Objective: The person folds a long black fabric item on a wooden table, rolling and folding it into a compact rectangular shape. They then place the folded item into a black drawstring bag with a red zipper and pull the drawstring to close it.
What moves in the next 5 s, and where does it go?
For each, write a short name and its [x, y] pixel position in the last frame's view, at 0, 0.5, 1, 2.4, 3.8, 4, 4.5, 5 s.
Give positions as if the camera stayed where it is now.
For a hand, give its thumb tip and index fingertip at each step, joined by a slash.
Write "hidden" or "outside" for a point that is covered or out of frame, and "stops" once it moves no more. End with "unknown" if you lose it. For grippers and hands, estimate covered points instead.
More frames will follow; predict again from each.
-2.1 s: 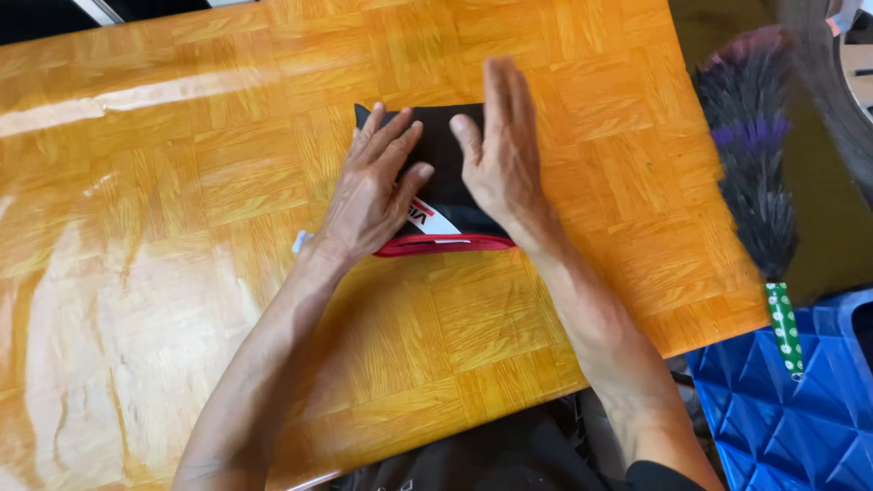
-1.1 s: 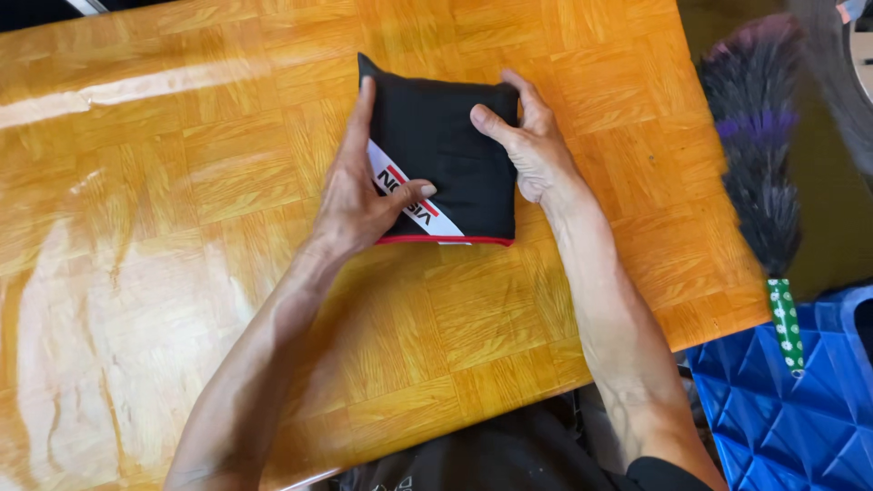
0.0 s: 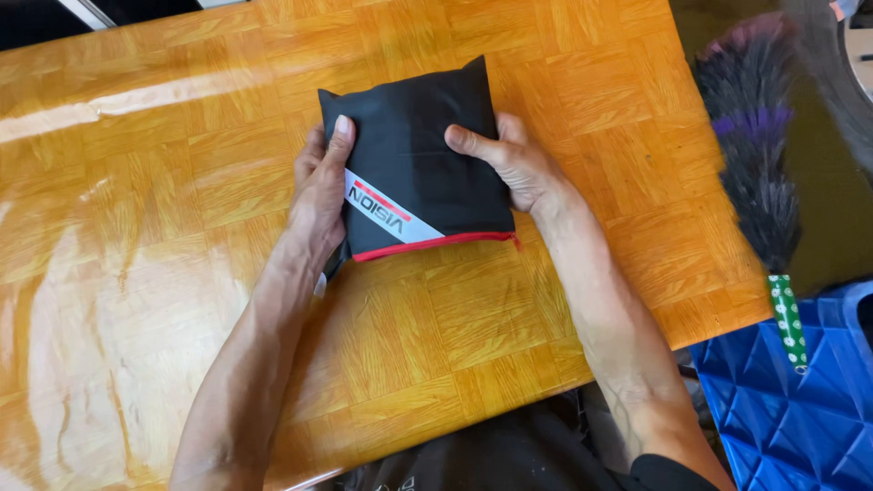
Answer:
black pouch with red zipper: [415, 162] [421, 166] [417, 166] [422, 167] [392, 161] stops
left hand: [353, 110]/[356, 122] [427, 186]/[418, 131] [426, 187]/[407, 123] [445, 164]/[428, 102] [423, 173]/[402, 114] [408, 166]/[405, 122] [407, 220]/[408, 212] [420, 222]/[420, 219]
right hand: [435, 130]/[440, 121] [420, 163]/[413, 112] [415, 170]/[416, 117] [440, 128]/[459, 87] [404, 141]/[411, 92] [412, 163]/[412, 152] [419, 223]/[415, 207] [421, 207]/[419, 210]

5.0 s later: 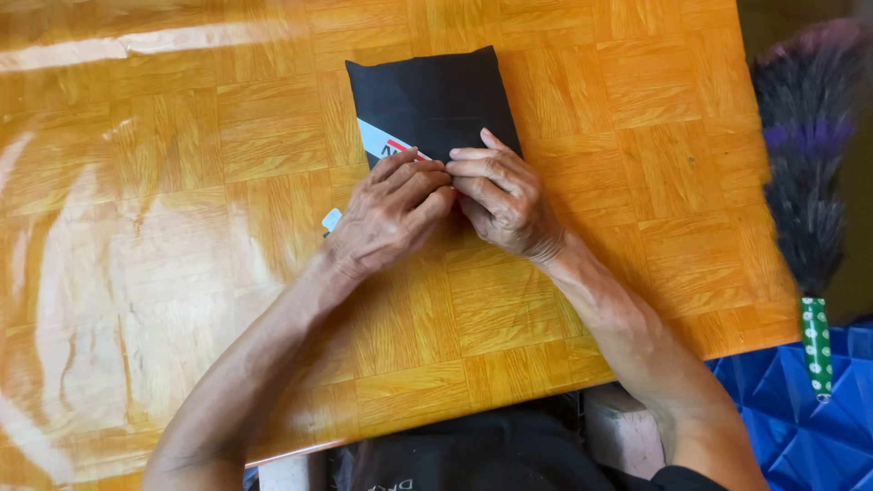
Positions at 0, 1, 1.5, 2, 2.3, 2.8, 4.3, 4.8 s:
black pouch with red zipper: [436, 130] [429, 130] [427, 131] [427, 104] [431, 100] [423, 112] [430, 168] [391, 123]
left hand: [451, 199]/[450, 196] [442, 197]/[435, 212] [440, 197]/[435, 214] [363, 159]/[384, 159] [391, 179]/[370, 165] [330, 117]/[356, 103] [441, 189]/[442, 135] [401, 133]/[379, 82]
right hand: [453, 184]/[451, 187] [446, 182]/[458, 189] [447, 203]/[463, 191] [503, 172]/[479, 148] [477, 170]/[492, 140] [552, 135]/[487, 110] [433, 171]/[438, 103] [405, 215]/[429, 216]

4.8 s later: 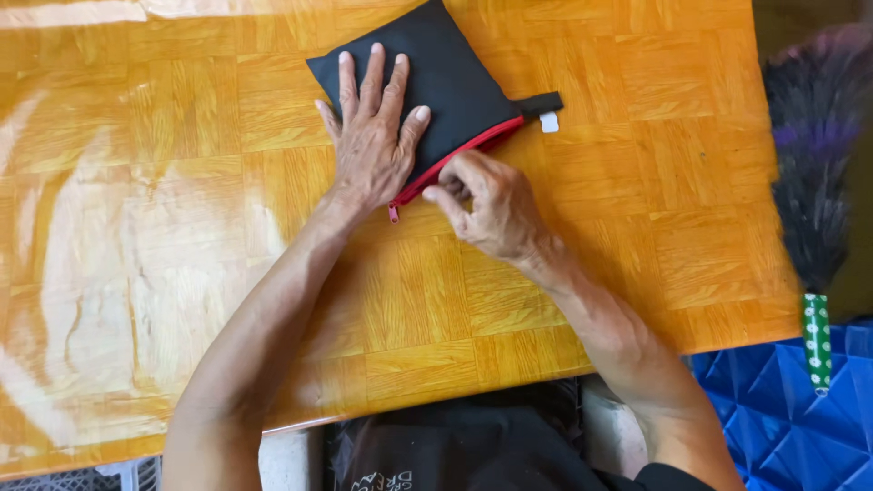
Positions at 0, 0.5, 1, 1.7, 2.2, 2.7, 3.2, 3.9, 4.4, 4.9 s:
left hand: [425, 108]/[404, 57] [419, 131]/[387, 117] [405, 198]/[412, 180] [402, 191]/[402, 198] [402, 195]/[402, 198] [397, 196]/[389, 207] [390, 195]/[390, 204] [394, 203]/[393, 216] [395, 201]/[397, 212] [386, 204]/[392, 214]
right hand: [427, 187]/[451, 189] [397, 199]/[416, 203] [415, 202]/[426, 203] [407, 208]/[409, 200] [425, 200]/[429, 209] [422, 196]/[432, 201] [435, 175]/[456, 173] [450, 158]/[452, 141] [413, 208]/[419, 203] [433, 197]/[439, 203]

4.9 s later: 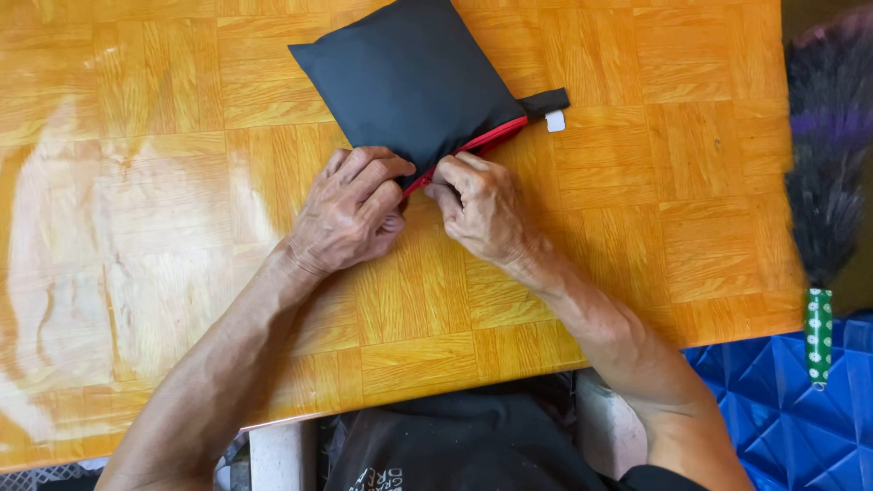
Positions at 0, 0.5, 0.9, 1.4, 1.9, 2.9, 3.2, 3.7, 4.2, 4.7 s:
black pouch with red zipper: [408, 87] [407, 90] [399, 95] [395, 90] [394, 96] [402, 93] [395, 95] [394, 97] [426, 130] [427, 133]
left hand: [385, 193]/[391, 203] [405, 185]/[399, 199] [399, 186]/[391, 207] [398, 192]/[389, 201] [378, 192]/[387, 195] [401, 184]/[410, 187] [401, 184]/[410, 179] [404, 189]/[401, 194] [440, 219]/[436, 227] [438, 213]/[436, 223]
right hand: [434, 184]/[441, 191] [431, 187]/[436, 193] [440, 179]/[447, 184] [441, 182]/[458, 135] [438, 162]/[457, 130] [442, 159]/[457, 134] [423, 174]/[454, 129] [415, 206]/[413, 106] [408, 142]/[421, 72] [410, 146]/[427, 71]

